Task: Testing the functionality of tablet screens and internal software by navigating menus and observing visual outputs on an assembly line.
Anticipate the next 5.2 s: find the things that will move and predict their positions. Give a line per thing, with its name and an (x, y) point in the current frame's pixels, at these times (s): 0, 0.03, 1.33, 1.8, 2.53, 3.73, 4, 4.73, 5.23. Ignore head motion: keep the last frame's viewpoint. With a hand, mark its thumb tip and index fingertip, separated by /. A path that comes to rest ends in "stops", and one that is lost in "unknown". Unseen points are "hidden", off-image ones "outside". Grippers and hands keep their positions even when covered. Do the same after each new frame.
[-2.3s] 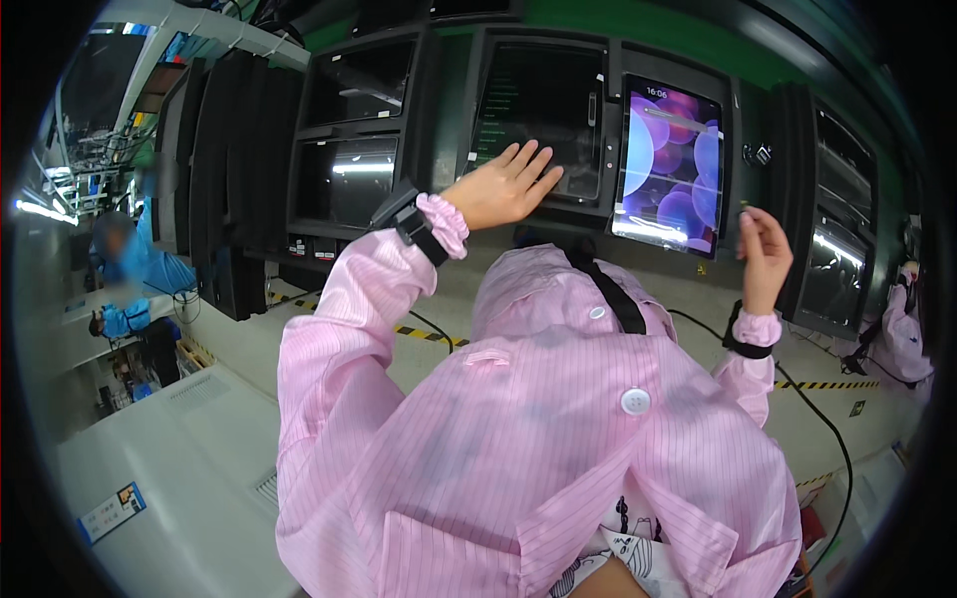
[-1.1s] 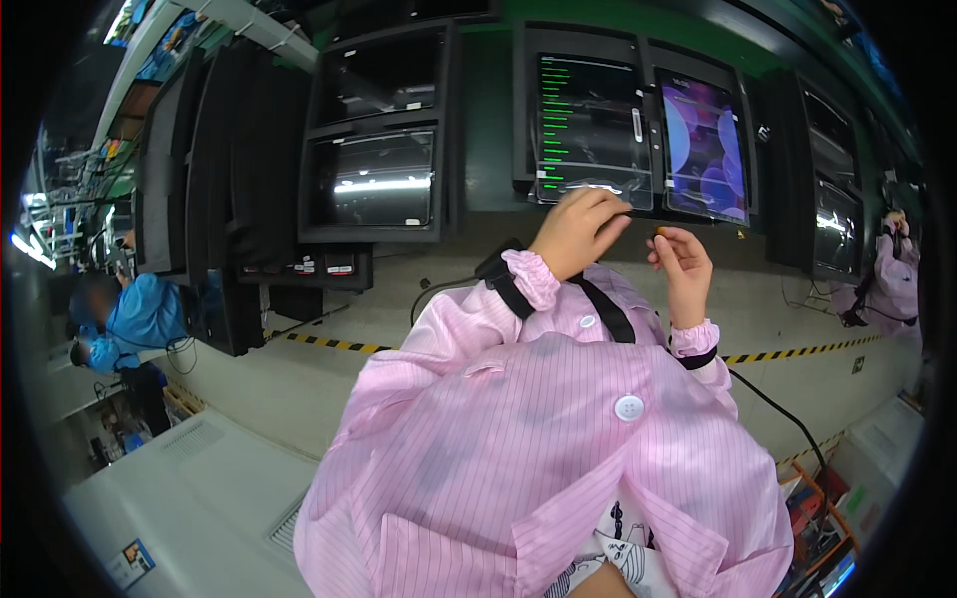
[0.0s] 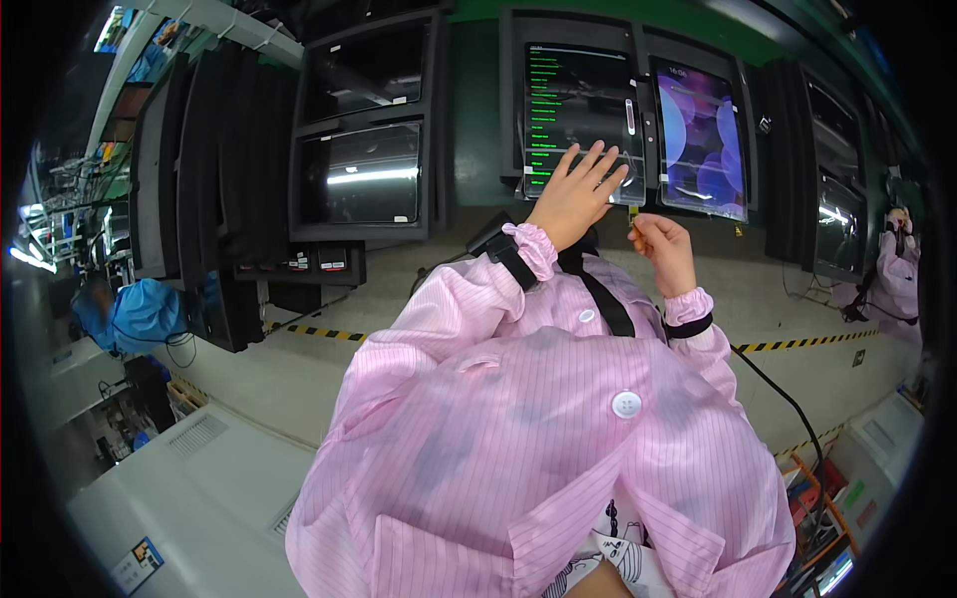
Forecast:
left hand: (609, 206)/(625, 169) (608, 205)/(625, 169) (617, 220)/(623, 176) (616, 213)/(623, 176) (551, 149)/(548, 113) (521, 190)/(542, 159) (565, 208)/(513, 130) (565, 212)/(517, 128) (549, 221)/(498, 144)
right hand: (639, 220)/(631, 221) (638, 220)/(631, 222) (641, 224)/(649, 203) (637, 220)/(643, 195) (751, 153)/(750, 138) (727, 174)/(721, 165) (743, 173)/(748, 156) (754, 174)/(753, 164) (638, 225)/(633, 222)

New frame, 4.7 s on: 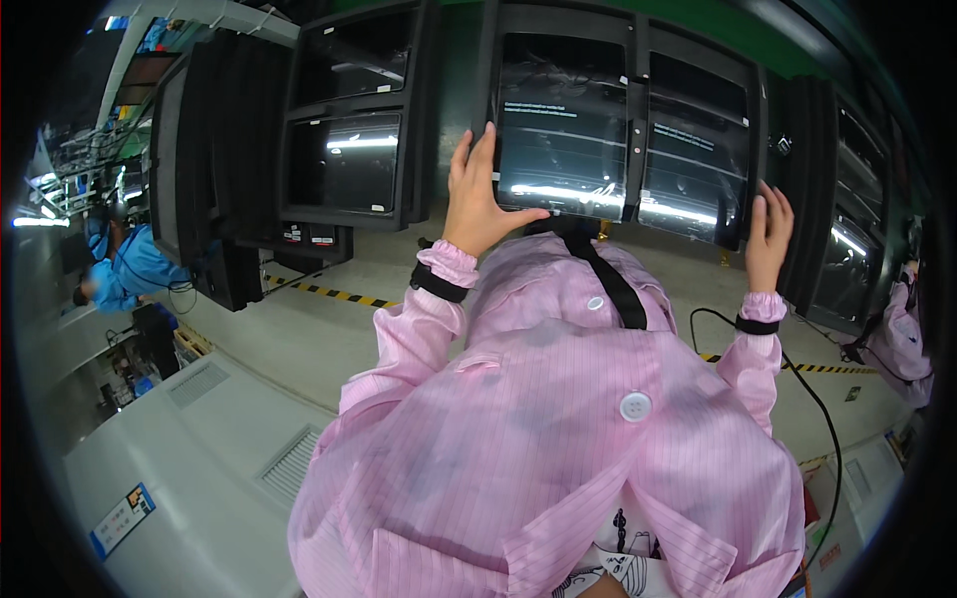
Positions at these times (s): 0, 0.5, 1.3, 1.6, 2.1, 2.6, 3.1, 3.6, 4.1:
small yellow test card: (725, 259) (725, 259) (725, 259) (725, 259) (725, 259) (725, 259) (725, 259) (724, 258) (763, 218)
left hand: (539, 215)/(491, 127) (520, 223)/(469, 144) (593, 222)/(609, 181) (595, 222)/(609, 182) (597, 216)/(607, 183) (582, 216)/(591, 157) (565, 214)/(572, 157) (713, 231)/(722, 177) (704, 192)/(720, 149)
right hand: (759, 199)/(761, 187) (616, 237)/(615, 231) (614, 228)/(602, 231) (621, 229)/(613, 223) (616, 224)/(612, 215) (609, 239)/(604, 233) (692, 255)/(681, 251) (724, 273)/(706, 273) (758, 228)/(755, 234)

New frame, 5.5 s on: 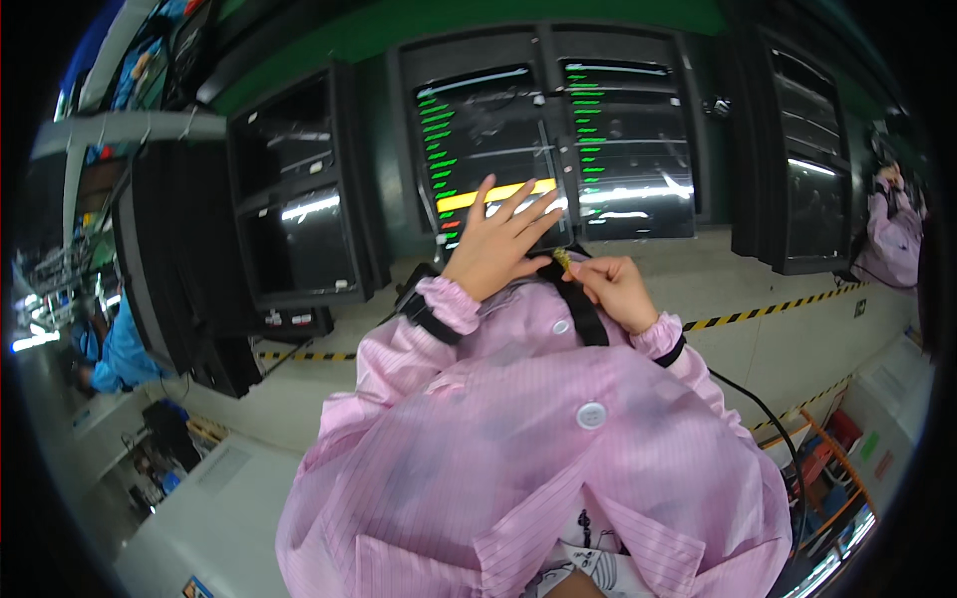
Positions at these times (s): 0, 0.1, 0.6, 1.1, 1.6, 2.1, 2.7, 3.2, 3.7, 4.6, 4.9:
small yellow test card: (562, 260) (563, 263) (568, 274) (716, 166) (691, 127) (716, 151) hidden hidden hidden hidden hidden
small yellow test card: hidden hidden (712, 127) (712, 127) (707, 163) (698, 208) (566, 274) (555, 264) stops
left hand: (544, 262)/(560, 213) (541, 262)/(560, 212) (534, 261)/(552, 215) (529, 259)/(546, 216) (530, 259)/(548, 219) (531, 248)/(550, 209) (547, 246)/(561, 204) (543, 242)/(566, 206) (552, 257)/(567, 208) (550, 243)/(563, 207) (548, 244)/(562, 205)
right hand: (573, 268)/(567, 282) (572, 276)/(565, 283) (564, 268)/(571, 285) (703, 177)/(696, 189) (686, 128)/(697, 128) (697, 208)/(703, 203) (575, 274)/(575, 266) (567, 255)/(564, 250) (570, 245)/(566, 241) (571, 240)/(568, 227) (569, 240)/(566, 228)

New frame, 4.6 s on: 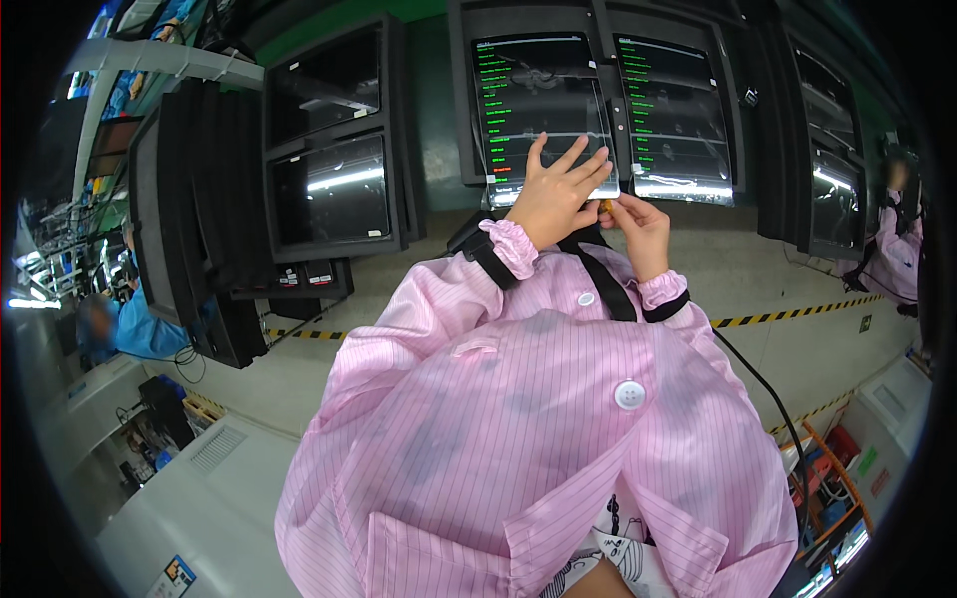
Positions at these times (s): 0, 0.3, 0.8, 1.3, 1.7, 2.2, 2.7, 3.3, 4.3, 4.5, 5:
black foam tray holding two tablets: outside outside outside outside outside outside outside (339, 149) (315, 134) stops
left hand: (593, 203)/(608, 168) (592, 204)/(608, 165) (516, 201)/(519, 150) (426, 144)/(409, 104) outside outside outside (340, 276)/(341, 258) (393, 240)/(413, 277) (444, 218)/(436, 212) (588, 201)/(600, 155)
right hand: (611, 205)/(608, 193) (610, 204)/(606, 194) (627, 230)/(622, 222) (743, 211)/(740, 207) (803, 72)/(799, 74) (709, 23)/(705, 32) outside (469, 45)/(474, 48) (411, 2)/outside (711, 144)/(672, 111) (608, 198)/(602, 202)

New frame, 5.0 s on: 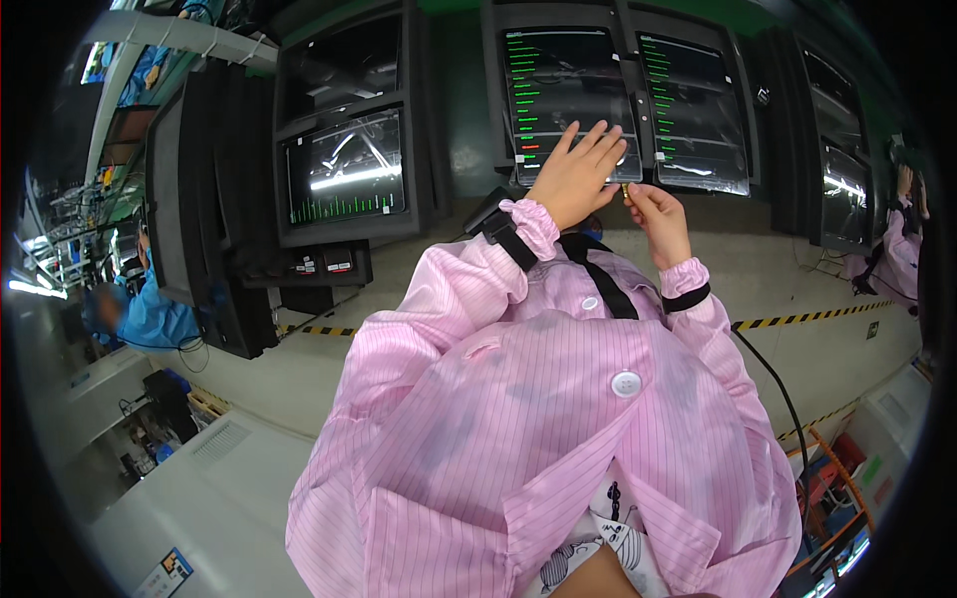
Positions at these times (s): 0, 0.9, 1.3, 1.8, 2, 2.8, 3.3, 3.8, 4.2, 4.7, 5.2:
left hand: (613, 189)/(625, 144) (609, 196)/(618, 156) (609, 196)/(616, 156) (606, 196)/(619, 155) (604, 194)/(618, 155) (549, 183)/(542, 131) (525, 174)/(487, 124) (547, 191)/(504, 123) (551, 185)/(503, 123) unknown
right hand: (631, 187)/(625, 192) (628, 196)/(626, 183) (628, 199)/(626, 183) (626, 198)/(624, 183) (625, 198)/(623, 183) (636, 209)/(629, 200) (658, 207)/(651, 200) (741, 191)/(725, 201) (699, 65)/(682, 33) (718, 60)/(703, 42) (655, 197)/(653, 208)

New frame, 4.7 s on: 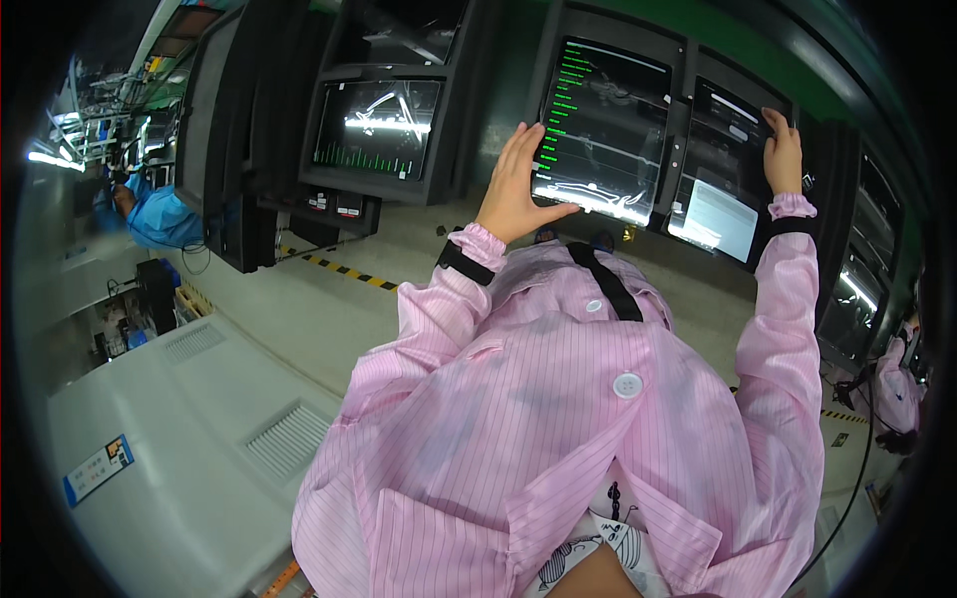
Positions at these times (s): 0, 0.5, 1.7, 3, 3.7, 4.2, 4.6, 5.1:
small yellow test card: (628, 233) (628, 233) (801, 192) hidden hidden hidden hidden hidden
right hand: (774, 133)/(766, 110) (661, 243)/(658, 252) (797, 195)/(798, 193) (781, 205)/(781, 194) (783, 156)/(775, 137) (790, 176)/(788, 154) (778, 207)/(783, 189) (748, 254)/(773, 224)

